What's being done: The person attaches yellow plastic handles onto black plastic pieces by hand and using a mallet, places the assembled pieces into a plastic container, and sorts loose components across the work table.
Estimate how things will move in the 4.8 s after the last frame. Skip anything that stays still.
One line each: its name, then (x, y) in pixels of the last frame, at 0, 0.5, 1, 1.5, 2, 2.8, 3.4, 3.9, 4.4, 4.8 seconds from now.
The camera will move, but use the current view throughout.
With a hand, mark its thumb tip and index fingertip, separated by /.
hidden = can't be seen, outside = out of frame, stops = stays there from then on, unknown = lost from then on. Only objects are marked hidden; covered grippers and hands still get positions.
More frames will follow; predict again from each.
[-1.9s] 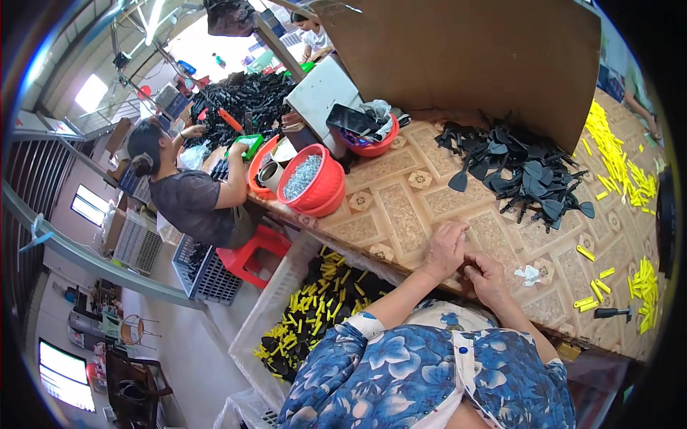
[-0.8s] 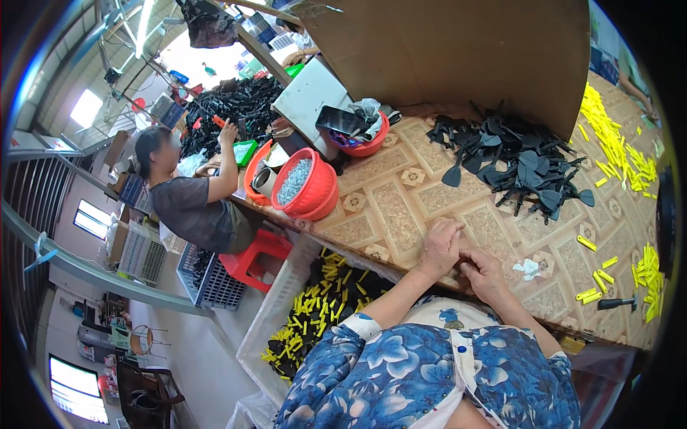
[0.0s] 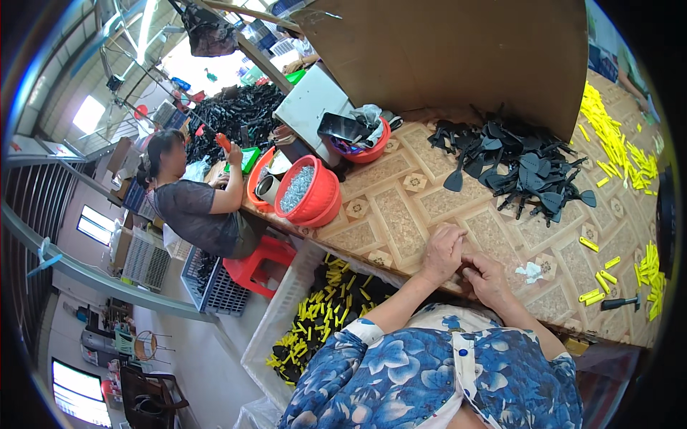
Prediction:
black plastic spatula head: hidden hidden hidden hidden hidden hidden hidden hidden (521, 196) (512, 222)
left hand: (460, 238)/(464, 231) (459, 239)/(463, 232) (460, 238)/(464, 232) (437, 222)/(436, 213) (230, 340)/(231, 340) (436, 230)/(442, 218) (453, 247)/(458, 241) (447, 250)/(455, 244) stops
right hand: (466, 273)/(462, 261) (466, 275)/(462, 262) (467, 273)/(462, 259) (465, 271)/(460, 260) (462, 277)/(457, 268) (499, 258)/(496, 250) (563, 242)/(564, 234) (517, 221)/(522, 210) (522, 213)/(522, 205) (504, 223)/(496, 220)

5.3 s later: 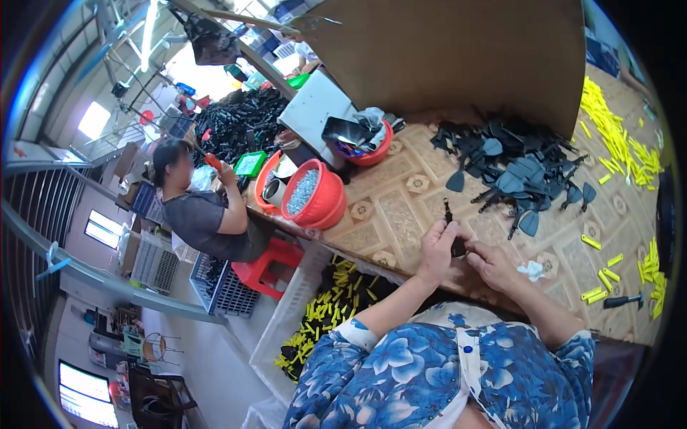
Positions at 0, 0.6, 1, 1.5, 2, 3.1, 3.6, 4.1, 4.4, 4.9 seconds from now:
black plastic spatula head: (453, 234) (447, 247) (446, 246) (445, 248) (446, 246) (448, 246) (451, 245) (449, 242) stops
left hand: (455, 225)/(462, 226) (447, 236)/(450, 232) (447, 237)/(451, 232) (446, 237)/(450, 235) (447, 238)/(451, 232) (452, 239)/(451, 236) (454, 239)/(452, 236) (451, 236)/(448, 236) stops

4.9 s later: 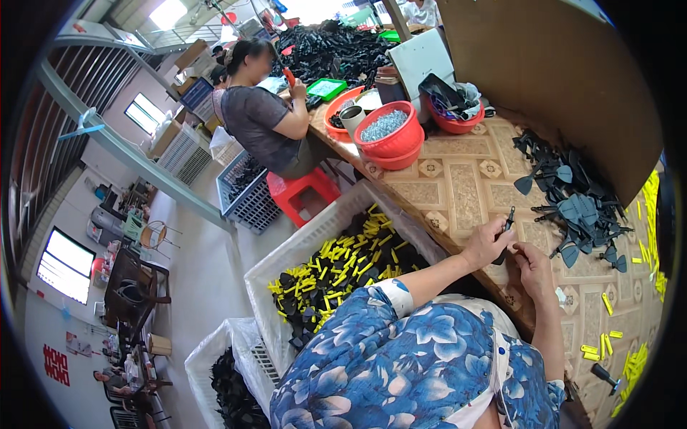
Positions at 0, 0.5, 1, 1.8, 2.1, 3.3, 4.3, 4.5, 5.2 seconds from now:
black plastic spatula head: (505, 235) (504, 233) (508, 235) (506, 235) (504, 231) (497, 237) (494, 234) (492, 233) (489, 231)
left hand: (511, 231)/(507, 231) (510, 230)/(507, 229) (512, 232)/(509, 232) (512, 231)/(508, 234) (512, 228)/(509, 230) (504, 229)/(506, 226) (501, 227)/(502, 224) (499, 226)/(497, 226) (496, 222)/(494, 223)

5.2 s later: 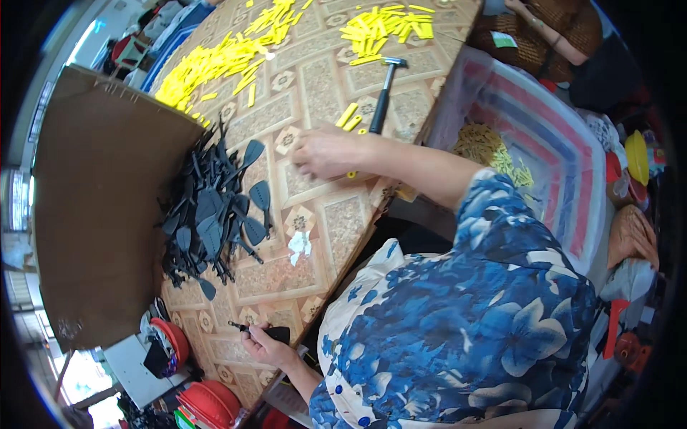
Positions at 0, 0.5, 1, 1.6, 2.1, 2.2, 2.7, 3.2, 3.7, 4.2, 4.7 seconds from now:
black plastic spatula head: (262, 331) (266, 331) (276, 338) (281, 343) (276, 345) (275, 345) (273, 343) (273, 343) (274, 343) (273, 342) (281, 345)
yellow plastic handle: (336, 125) (341, 141) stops
white plastic fork: hidden (268, 50) (268, 50) (268, 50) (268, 50) (268, 50) (280, 39) hidden hidden hidden hidden
bunch of yellow plastic handles: (249, 66) (249, 66) (249, 66) (249, 66) (249, 66) (249, 66) (249, 66) (249, 66) (253, 67) (265, 99) (265, 99)
bunch of yellow plastic handles: (223, 59) (223, 59) (223, 59) (223, 59) (223, 59) (223, 59) (223, 59) (223, 59) (223, 59) (223, 59) (221, 80)
left hand: (251, 328)/(253, 325) (259, 327)/(251, 324) (269, 337)/(255, 334) (272, 344)/(259, 341) unknown
right hand: (306, 171)/(307, 166) (269, 111)/(263, 106) (258, 64)/(257, 56) (246, 70)/(245, 62) (276, 48)/(285, 47) (275, 61)/(284, 58) (294, 53)/(299, 56) outside (251, 55)/(252, 50) (246, 71)/(244, 71) (212, 78)/(211, 73)

